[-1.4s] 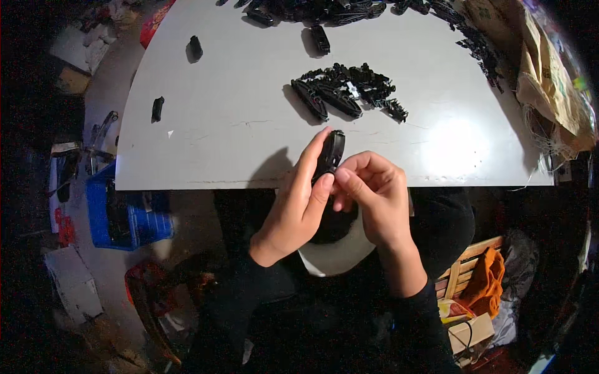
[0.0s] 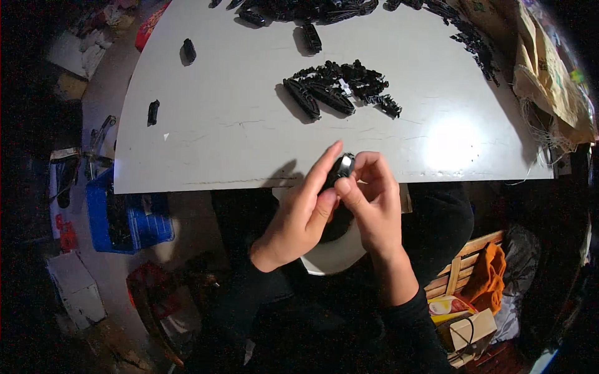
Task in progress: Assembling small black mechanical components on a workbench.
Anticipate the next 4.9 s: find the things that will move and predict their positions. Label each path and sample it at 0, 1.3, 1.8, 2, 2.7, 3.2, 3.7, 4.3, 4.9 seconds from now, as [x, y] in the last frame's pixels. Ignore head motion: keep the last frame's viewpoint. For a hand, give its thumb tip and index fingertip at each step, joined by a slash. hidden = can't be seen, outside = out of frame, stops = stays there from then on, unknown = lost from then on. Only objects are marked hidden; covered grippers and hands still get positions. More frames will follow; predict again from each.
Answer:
long black plastic shell: [340, 170] [364, 168] [412, 163] [408, 163] [396, 164] [378, 205] hidden hidden hidden
long black plastic shell: [302, 98] [330, 144] [420, 151] [412, 110] hidden hidden hidden hidden hidden
long black plastic shell: [330, 98] [330, 98] [330, 98] [325, 115] [338, 134] [364, 156] hidden hidden hidden
long black plastic shell: [312, 37] [312, 37] [312, 37] [312, 37] [312, 37] [312, 37] [304, 63] [295, 96] [329, 105]
small black clip: [393, 110] [393, 110] [393, 110] [393, 110] [363, 155] hidden hidden hidden hidden
left hand: [333, 190]/[333, 146] [328, 164]/[322, 118] [362, 138]/[355, 100] [343, 123]/[323, 110] [335, 148]/[336, 125] [348, 177]/[358, 137] [318, 37]/[315, 27] [290, 84]/[305, 77] [330, 127]/[330, 83]
right hand: [343, 175]/[349, 172] [330, 161]/[336, 160] [416, 121]/[409, 123] [403, 110]/[405, 93] [362, 165]/[365, 163] [352, 163]/[361, 166] [386, 122]/[381, 116] [345, 101]/[354, 96] [337, 112]/[337, 112]

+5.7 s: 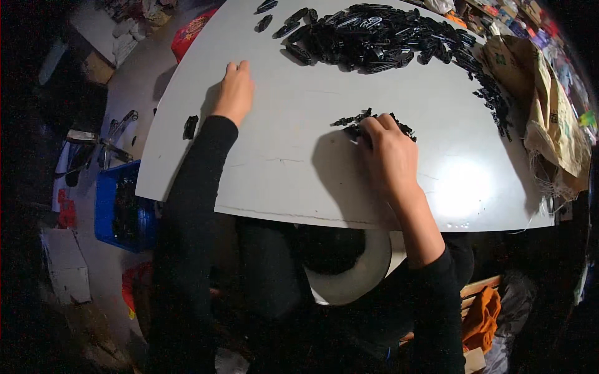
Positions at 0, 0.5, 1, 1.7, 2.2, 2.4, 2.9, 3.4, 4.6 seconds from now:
long black plastic shell: [397, 176] [379, 179] [385, 200] hidden hidden hidden hidden hidden hidden
long black plastic shell: [254, 89] [317, 137] [358, 159] hidden hidden hidden hidden hidden hidden
pile of small black clips: [373, 125] [373, 125] [373, 125] [388, 137] [416, 150] [416, 159] [400, 169] [381, 186] [372, 175]
heap of long black plastic shells: [358, 40] [358, 40] [358, 40] [358, 40] [355, 45] [356, 51] [328, 85] [303, 103] [305, 105]
small black clip: hidden [349, 161] [359, 171] hidden hidden hidden hidden hidden hidden
left hand: [251, 79]/[246, 70] [294, 117]/[322, 128] [353, 172]/[354, 137] [370, 196]/[378, 122] [416, 176]/[428, 139] [416, 179]/[424, 148] [400, 189]/[410, 166] [379, 203]/[393, 180] [193, 252]/[197, 243]
right hand: [368, 137]/[370, 129] [351, 162]/[358, 167] [360, 172]/[364, 174] [411, 201]/[412, 183] [390, 21]/[397, 17] [372, 26]/[379, 22] [328, 69]/[335, 61] [317, 81]/[330, 67] [456, 172]/[456, 169]

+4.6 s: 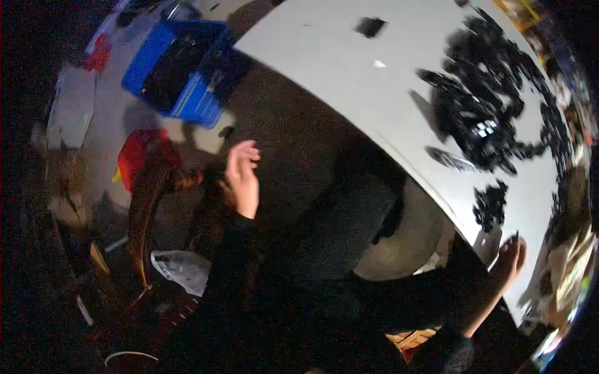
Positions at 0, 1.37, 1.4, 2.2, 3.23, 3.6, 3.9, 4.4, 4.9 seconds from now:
long black plastic shell: hidden hidden hidden hidden [386, 220] [415, 255] [459, 264] [460, 239] [445, 247]
long black plastic shell: [455, 161] [455, 161] [455, 161] [455, 161] [455, 161] [455, 161] [455, 161] [452, 179] [464, 219]
small black clip: hidden hidden hidden hidden hidden [480, 221] [480, 221] [478, 227] [464, 241]
left hand: [249, 150]/[260, 142] [308, 139]/[309, 138] [306, 144]/[307, 143] [276, 161]/[278, 162] [400, 253]/[413, 215] [422, 283]/[452, 254] [437, 220]/[464, 195] [437, 178]/[450, 164] [457, 211]/[462, 192]
right hand: [517, 244]/[517, 241] [418, 293]/[423, 292] [419, 294]/[425, 292] [420, 278]/[425, 277] [409, 277]/[410, 276] [441, 273]/[442, 268] [472, 270]/[477, 262] [478, 231]/[482, 229] [458, 244]/[457, 243]

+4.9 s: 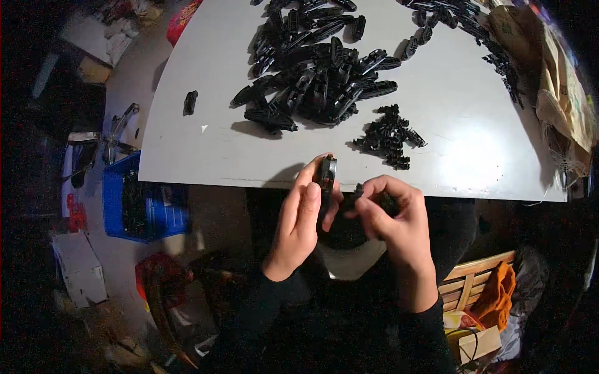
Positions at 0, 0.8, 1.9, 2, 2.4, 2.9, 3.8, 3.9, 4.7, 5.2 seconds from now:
long black plastic shell: [325, 182] [428, 199] hidden hidden hidden hidden hidden hidden hidden hidden
long black plastic shell: [271, 119] [271, 119] [271, 119] [271, 119] [271, 119] [271, 119] [349, 182] [353, 183] [385, 190] [421, 183]
long black plastic shell: hidden hidden [321, 167] [329, 168] [358, 185] [374, 220] hidden hidden hidden hidden
small black clip: hidden hidden [374, 198] [360, 201] hidden hidden hidden hidden hidden hidden
left hand: [314, 182]/[328, 158] [297, 149]/[287, 117] [319, 182]/[320, 164] [326, 188]/[327, 167] [354, 211]/[347, 162] [359, 236]/[365, 189] [348, 198]/[342, 168] [354, 199]/[347, 169] [370, 215]/[369, 170] [347, 147]/[350, 130]
right hand: [359, 202]/[361, 200] [419, 186]/[418, 184] [373, 206]/[379, 203] [361, 210]/[367, 208] [363, 214]/[357, 208] [365, 224]/[376, 211] [394, 193]/[394, 192] [393, 194]/[394, 193] [373, 216]/[375, 209] [396, 186]/[402, 174]

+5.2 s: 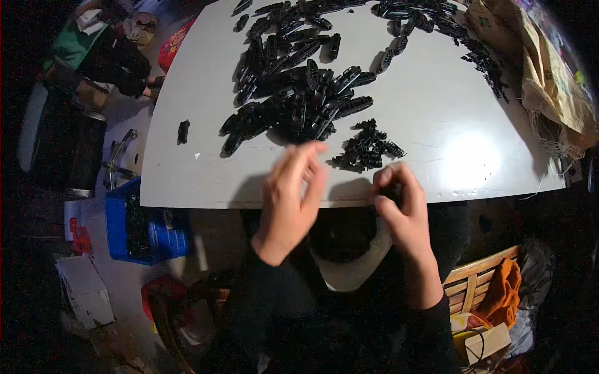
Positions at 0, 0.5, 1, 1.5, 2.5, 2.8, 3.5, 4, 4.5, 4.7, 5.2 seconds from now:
long black plastic shell: [393, 194] [368, 183] [383, 204] hidden hidden hidden hidden hidden hidden hidden hidden
long black plastic shell: hidden [302, 133] [332, 166] [348, 195] [366, 215] [396, 197] [402, 210] [390, 213] [376, 241] [374, 246] hidden
long black plastic shell: hidden hidden hidden hidden hidden hidden [325, 174] [345, 191] [352, 195] [356, 199] [362, 231]
small black clip: hidden [345, 169] [355, 195] hidden hidden hidden hidden hidden hidden hidden hidden
small black clip: hidden hidden hidden hidden hidden hidden [376, 196] [358, 203] [355, 208] [359, 212] hidden
left hand: [322, 166]/[324, 150] [297, 131]/[296, 123] [324, 176]/[329, 160] [347, 218]/[340, 170] [356, 239]/[360, 194] [302, 119]/[285, 114] [311, 179]/[326, 170] [349, 207]/[346, 179] [355, 220]/[344, 176] [358, 220]/[344, 175] [344, 235]/[358, 200]
right hand: [376, 198]/[381, 185] [353, 176]/[360, 172] [354, 206]/[359, 205] [356, 221]/[352, 213] [353, 229]/[365, 224] [395, 174]/[392, 178] [379, 198]/[383, 191] [359, 211]/[366, 204] [359, 215]/[360, 217] [364, 213]/[361, 214] [363, 233]/[365, 222]

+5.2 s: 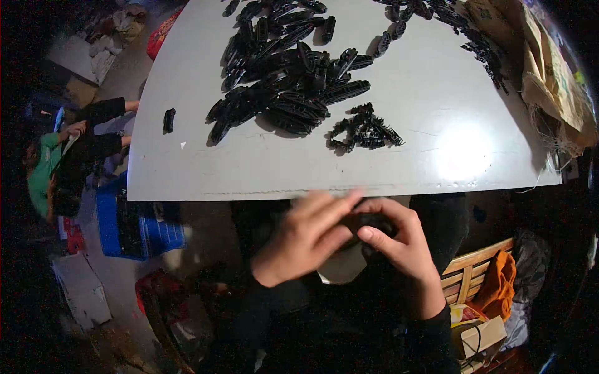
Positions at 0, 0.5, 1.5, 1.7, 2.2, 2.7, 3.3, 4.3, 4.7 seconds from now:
long black plastic shell: [288, 122] [290, 142] [331, 178] [347, 181] [396, 176] [376, 175] [353, 173] [392, 195] hidden
long black plastic shell: [296, 111] [296, 111] [296, 111] [296, 111] [296, 111] [281, 131] [288, 165] [402, 183] [381, 197]
long black plastic shell: hidden hidden [303, 103] [303, 103] [303, 103] [303, 103] [303, 103] [303, 103] [292, 118]
small black clip: hidden hidden hidden hidden hidden [333, 157] [322, 171] hidden hidden
left hand: [341, 226]/[356, 190] [283, 157]/[283, 132] [327, 189]/[327, 164] [348, 205]/[341, 160] [323, 173]/[327, 137] [287, 139]/[274, 121] [280, 166]/[295, 147] [319, 140]/[321, 107] [300, 126]/[285, 116]
right hand: [361, 224]/[363, 213] [376, 153]/[374, 141] [360, 205]/[363, 201] [353, 209]/[352, 198] [383, 177]/[386, 163] [351, 155]/[343, 144] [325, 172]/[330, 176] [399, 152]/[393, 158] [360, 136]/[350, 127]

